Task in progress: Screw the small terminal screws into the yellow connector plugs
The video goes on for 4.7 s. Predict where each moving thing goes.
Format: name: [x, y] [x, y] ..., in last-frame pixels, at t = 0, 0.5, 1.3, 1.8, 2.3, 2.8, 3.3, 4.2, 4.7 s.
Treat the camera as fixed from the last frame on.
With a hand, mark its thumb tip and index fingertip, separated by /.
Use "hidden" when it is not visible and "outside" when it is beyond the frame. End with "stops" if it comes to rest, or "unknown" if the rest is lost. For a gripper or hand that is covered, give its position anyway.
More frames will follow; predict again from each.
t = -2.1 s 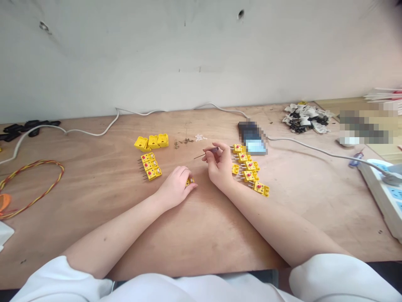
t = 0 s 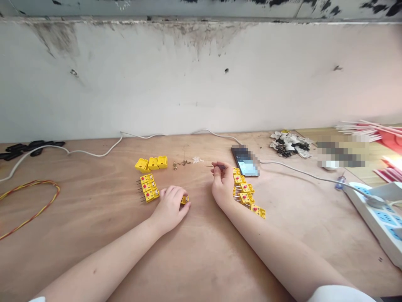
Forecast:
small screwdriver with purple handle: [216, 166] [212, 165] [195, 175] [194, 174] [199, 176] [199, 178] [198, 184] [203, 185] [202, 189]
left hand: [188, 203]/[188, 199] [187, 203]/[187, 199] [183, 201]/[187, 193] [183, 200]/[186, 194] [182, 194]/[181, 183] [183, 190]/[184, 193] [184, 196]/[187, 197] [188, 206]/[192, 194] [191, 210]/[197, 191]
right hand: [217, 169]/[217, 164] [217, 170]/[215, 164] [198, 182]/[190, 175] [200, 178]/[197, 171] [207, 174]/[210, 167] [208, 174]/[209, 168] [204, 186]/[203, 172] [204, 189]/[211, 169] [202, 192]/[208, 171]

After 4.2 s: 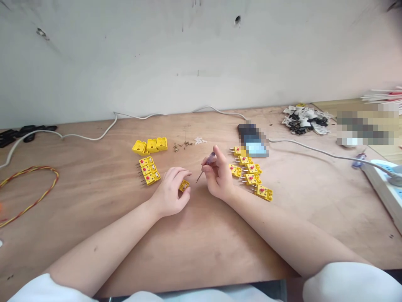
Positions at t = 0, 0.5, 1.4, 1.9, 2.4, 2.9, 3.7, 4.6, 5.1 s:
small screwdriver with purple handle: [205, 166] [204, 170] [205, 168] [204, 171] [202, 171] [199, 176] [197, 172] [204, 176] [205, 172]
yellow connector plug: [184, 186] [189, 185] [192, 182] stops
right hand: [206, 170]/[214, 148] [204, 174]/[210, 151] [204, 172]/[210, 152] [201, 177]/[207, 158] [201, 177]/[204, 159] [204, 183]/[200, 173] [205, 179]/[202, 166] [203, 177]/[205, 170] [202, 173]/[206, 167]

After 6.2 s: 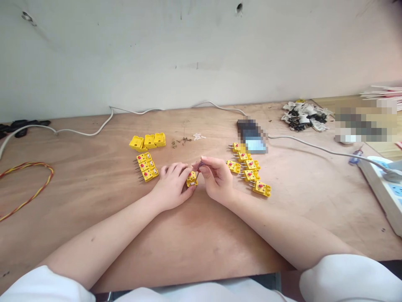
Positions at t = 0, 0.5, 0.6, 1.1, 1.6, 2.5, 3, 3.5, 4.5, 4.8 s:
right hand: [203, 171]/[202, 160] [201, 169]/[206, 159] [204, 168]/[207, 158] [201, 168]/[208, 160] [204, 173]/[204, 163] [197, 175]/[202, 165] [199, 174]/[199, 165] [201, 176]/[202, 167] [200, 176]/[198, 171] [198, 174]/[199, 170]

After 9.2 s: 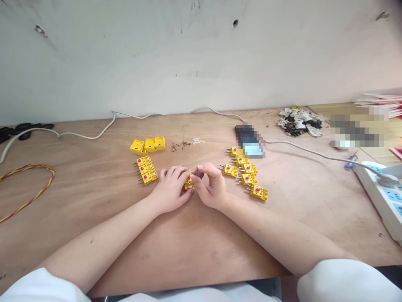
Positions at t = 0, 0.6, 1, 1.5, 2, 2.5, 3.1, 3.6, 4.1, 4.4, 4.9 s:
small screwdriver with purple handle: [197, 174] [196, 173] [196, 170] [200, 171] [200, 174] [203, 170] [206, 167] [206, 166] [206, 172] [207, 171] [207, 169]
yellow connector plug: [189, 183] [189, 183] [189, 183] [190, 181] [190, 180] [187, 178] [183, 179] [184, 175] hidden hidden hidden
left hand: [191, 189]/[194, 179] [191, 189]/[195, 176] [191, 189]/[195, 178] [192, 189]/[196, 177] [191, 188]/[195, 180] [188, 187]/[193, 187] [185, 180]/[187, 181] [182, 181]/[187, 173] [177, 186]/[181, 179] [175, 183]/[175, 177] [160, 170]/[151, 156]
right hand: [195, 179]/[198, 169] [196, 179]/[198, 170] [198, 176]/[197, 170] [199, 175]/[203, 167] [205, 177]/[206, 170] unknown

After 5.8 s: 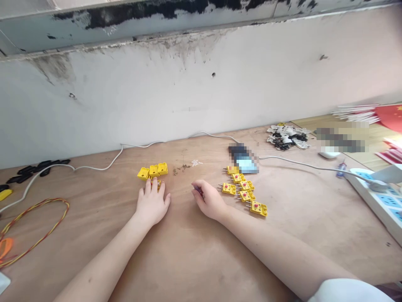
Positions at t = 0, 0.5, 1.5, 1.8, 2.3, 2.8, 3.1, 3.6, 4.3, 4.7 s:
small screwdriver with purple handle: [199, 190] [201, 182] [205, 166] [208, 166] [208, 167] [210, 166] [211, 166] [211, 166] [206, 196] [204, 219]
yellow connector plug: [229, 189] [231, 190] [199, 201] [187, 206] [189, 206] [192, 208] [190, 213] [196, 202] [189, 203] hidden
left hand: [169, 194]/[164, 183] [197, 212]/[197, 203] [190, 210]/[194, 202] [190, 206]/[191, 202] [189, 209]/[190, 204] [194, 216]/[195, 208] [192, 234]/[190, 212] [199, 205]/[193, 187] [193, 203]/[191, 190] [194, 206]/[197, 198]
right hand: [196, 191]/[193, 185] [207, 193]/[203, 189] [211, 172]/[209, 169] [211, 172]/[208, 169] [212, 174]/[208, 170] [212, 173]/[207, 169] [214, 173]/[209, 169] [215, 174]/[209, 168] [219, 214]/[205, 207] [216, 241]/[202, 234]

